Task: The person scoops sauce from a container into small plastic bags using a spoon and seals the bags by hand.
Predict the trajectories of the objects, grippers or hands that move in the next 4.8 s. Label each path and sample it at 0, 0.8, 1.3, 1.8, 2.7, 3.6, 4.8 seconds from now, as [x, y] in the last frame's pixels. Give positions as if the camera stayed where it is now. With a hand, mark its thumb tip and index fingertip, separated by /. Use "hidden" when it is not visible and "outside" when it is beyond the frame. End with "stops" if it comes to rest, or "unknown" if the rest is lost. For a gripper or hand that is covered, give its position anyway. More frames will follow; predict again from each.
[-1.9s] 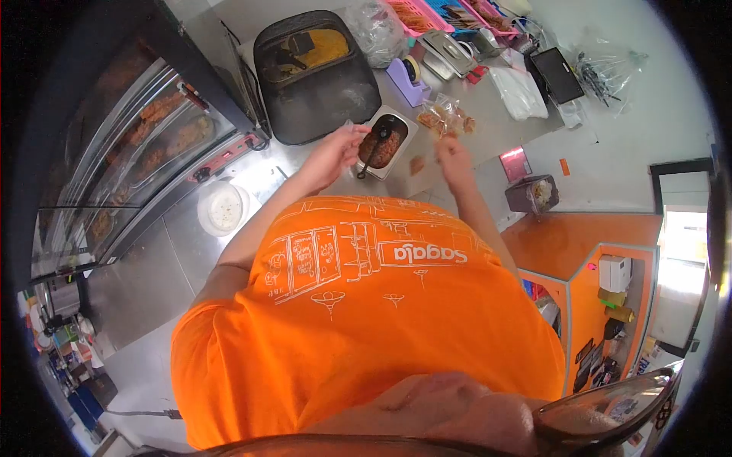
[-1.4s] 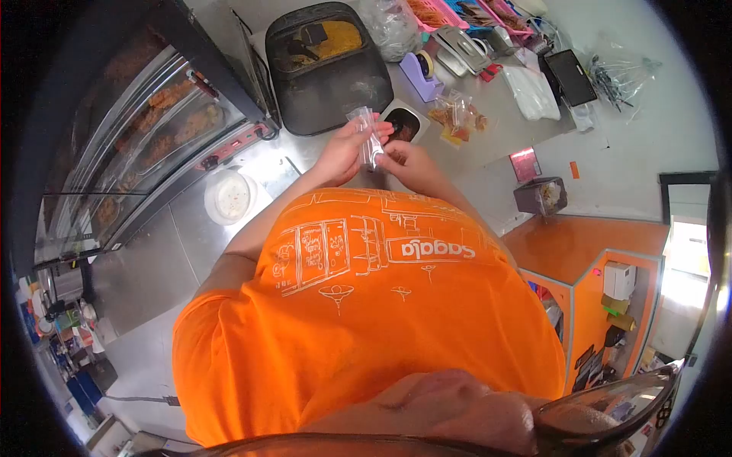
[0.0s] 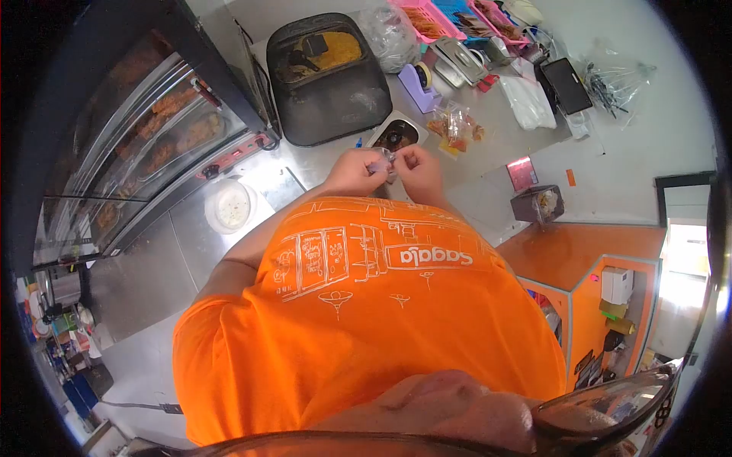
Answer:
black long-handled spoon: [395, 139] hidden hidden hidden [404, 133] [406, 151] [409, 166]
small clear plastic sauce bag: [388, 166] [387, 156] [378, 150] [393, 139] [354, 168] [368, 172] [367, 167]
bunch of empty clear plastic bags: [373, 168] [367, 152] [363, 143] [375, 144] hidden hidden hidden
left hand: [386, 171]/[380, 172] [381, 154]/[381, 160] [371, 140]/[362, 137] [385, 154]/[379, 129] [361, 180]/[354, 177] [378, 179]/[376, 181] [373, 171]/[370, 180]
right hand: [391, 162]/[396, 159] [399, 147]/[392, 153] [378, 159]/[384, 161] [395, 135]/[412, 133] [404, 151]/[402, 144] [413, 159]/[404, 164] [412, 179]/[405, 178]

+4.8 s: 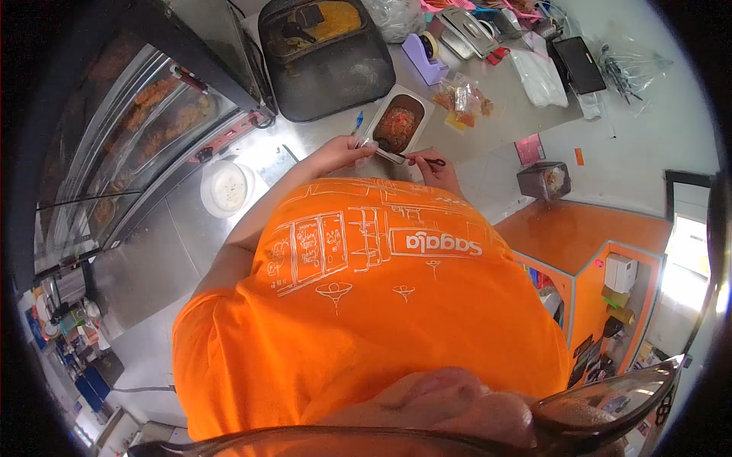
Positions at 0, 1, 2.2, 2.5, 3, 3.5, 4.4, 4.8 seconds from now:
black long-handled spoon: [414, 158] [415, 154] [446, 129] [452, 125] [415, 153] [417, 144] [403, 137] [410, 139]
small clear plastic sauce bag: [368, 145] [364, 140] [370, 137] [384, 129] [379, 127] [370, 122] [263, 153] [280, 158]
left hand: [374, 150]/[372, 158] [371, 144]/[370, 156] [376, 149]/[375, 143] [388, 145]/[385, 129] [382, 139]/[386, 119] [384, 131]/[378, 122] [268, 160]/[252, 150] [285, 164]/[273, 153]
right hand: [416, 159]/[409, 157] [424, 154]/[414, 154] [472, 133]/[459, 130] [479, 124]/[465, 123] [421, 163]/[412, 152] [430, 157]/[425, 146] [410, 138]/[406, 136] [418, 140]/[414, 138]

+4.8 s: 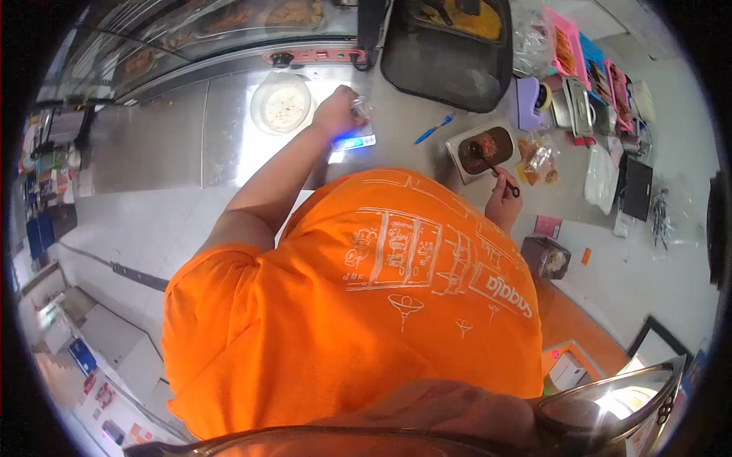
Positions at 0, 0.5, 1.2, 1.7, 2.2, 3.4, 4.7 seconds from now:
black long-handled spoon: [494, 170] [487, 164] [529, 181] [517, 181] [485, 172] [512, 168] [529, 167]
small clear plastic sauce bag: [360, 109] [399, 98] [465, 127] [455, 121] [443, 120] [454, 132] [478, 141]
left hand: [363, 117]/[356, 99] [413, 108]/[414, 96] [471, 147]/[465, 133] [463, 139]/[460, 124] [454, 138]/[453, 126] [456, 151]/[455, 140] [478, 158]/[480, 136]
right hand: [501, 176]/[497, 171] [496, 168]/[489, 165] [545, 198]/[534, 187] [525, 193]/[520, 186] [488, 174]/[486, 170] [525, 175]/[514, 167] [537, 183]/[533, 177]

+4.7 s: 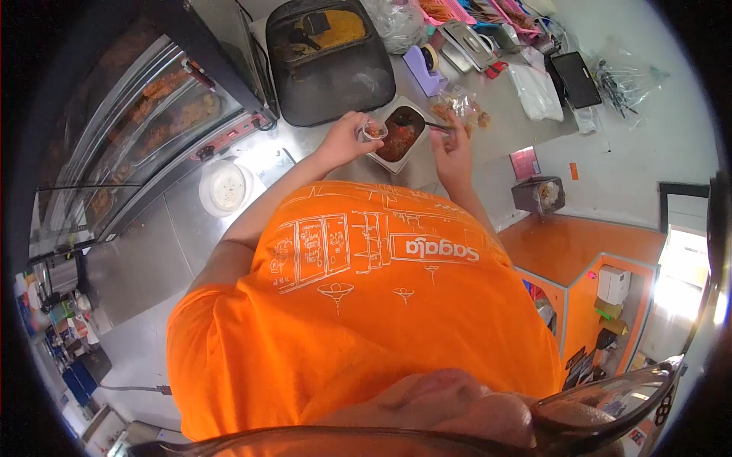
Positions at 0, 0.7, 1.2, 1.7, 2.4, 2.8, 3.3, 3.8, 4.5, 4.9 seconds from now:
black long-handled spoon: [427, 123] [401, 136] stops
small clear plastic sauce bag: [373, 131] [391, 148] [396, 141] [396, 140] [401, 145] [405, 146] [406, 149] [408, 161] [407, 170] [397, 172]
left hand: [380, 145]/[373, 126] [385, 143]/[384, 142] [393, 135]/[391, 126] [389, 127]/[386, 132] [387, 131]/[383, 137] [390, 130]/[384, 140] [395, 139]/[390, 146] [397, 143]/[387, 152] [405, 157]/[390, 164] [405, 168]/[394, 173]
right hand: [442, 132]/[438, 129] [403, 143]/[401, 141] [419, 133]/[417, 129] [417, 135]/[411, 139] [417, 148]/[415, 148] [420, 152]/[416, 150] [422, 149]/[416, 148] [423, 159]/[416, 163] [416, 167]/[412, 165] [404, 170]/[402, 169]

